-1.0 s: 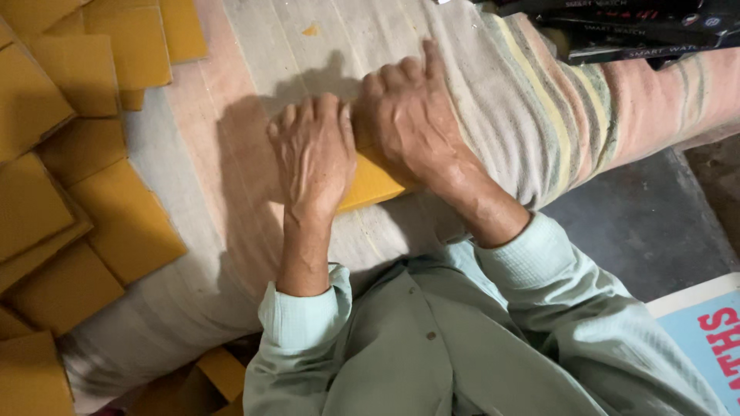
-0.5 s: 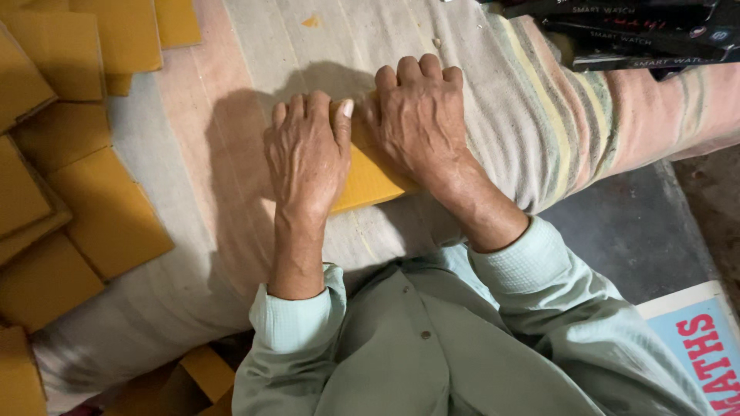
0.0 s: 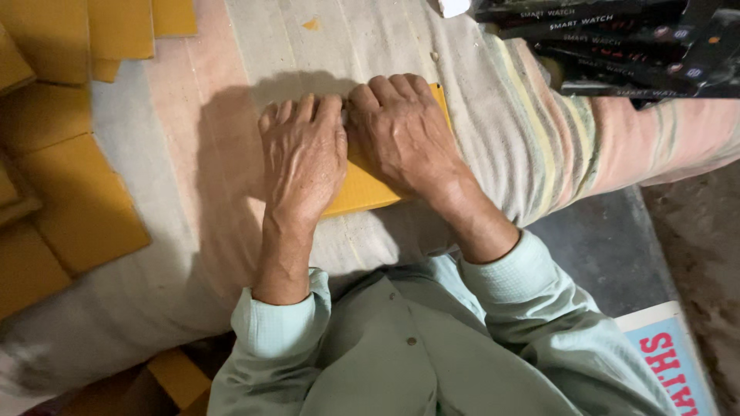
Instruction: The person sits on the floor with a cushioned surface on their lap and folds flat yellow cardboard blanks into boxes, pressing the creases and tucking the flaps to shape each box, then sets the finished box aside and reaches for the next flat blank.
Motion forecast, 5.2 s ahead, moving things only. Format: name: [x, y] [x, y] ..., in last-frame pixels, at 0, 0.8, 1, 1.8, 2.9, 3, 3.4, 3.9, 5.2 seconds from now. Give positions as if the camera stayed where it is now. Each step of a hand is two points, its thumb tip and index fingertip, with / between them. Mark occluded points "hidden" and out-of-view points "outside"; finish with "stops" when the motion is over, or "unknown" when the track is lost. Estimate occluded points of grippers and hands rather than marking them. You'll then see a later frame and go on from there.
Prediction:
yellow cardboard box: [363, 151] [359, 151] [363, 150] [357, 150] [357, 147] [358, 146] [357, 145] [357, 144] [352, 137]
left hand: [342, 119]/[334, 111] [330, 109]/[317, 110] [344, 134]/[332, 90] [354, 217]/[321, 138] [342, 215]/[297, 146] [349, 204]/[322, 143] [331, 217]/[288, 152] [344, 206]/[308, 149] [329, 127]/[314, 90]
right hand: [354, 117]/[369, 107] [375, 108]/[381, 84] [401, 106]/[410, 65] [382, 201]/[379, 122] [392, 201]/[406, 126] [376, 203]/[379, 136] [409, 193]/[414, 128] [395, 198]/[398, 131] [380, 119]/[388, 65]

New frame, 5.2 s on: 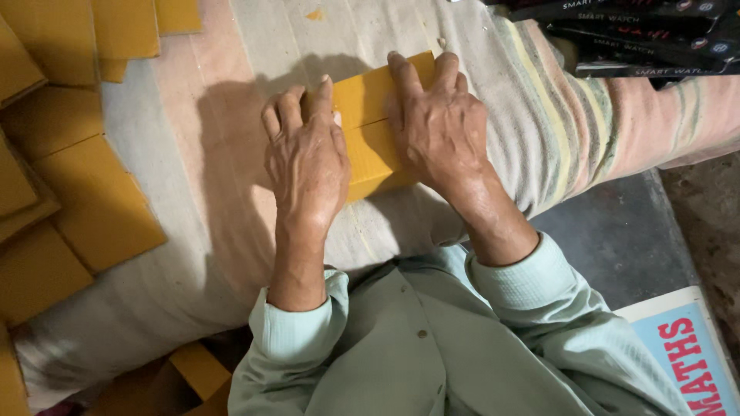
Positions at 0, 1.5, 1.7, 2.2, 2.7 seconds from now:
left hand: [341, 119]/[324, 81] [326, 117]/[314, 81] [338, 114]/[312, 87] [329, 115]/[314, 82] [340, 114]/[314, 87]
right hand: [391, 109]/[399, 53] [387, 90]/[405, 64] [378, 100]/[405, 65] [388, 100]/[403, 59] [379, 100]/[403, 64]

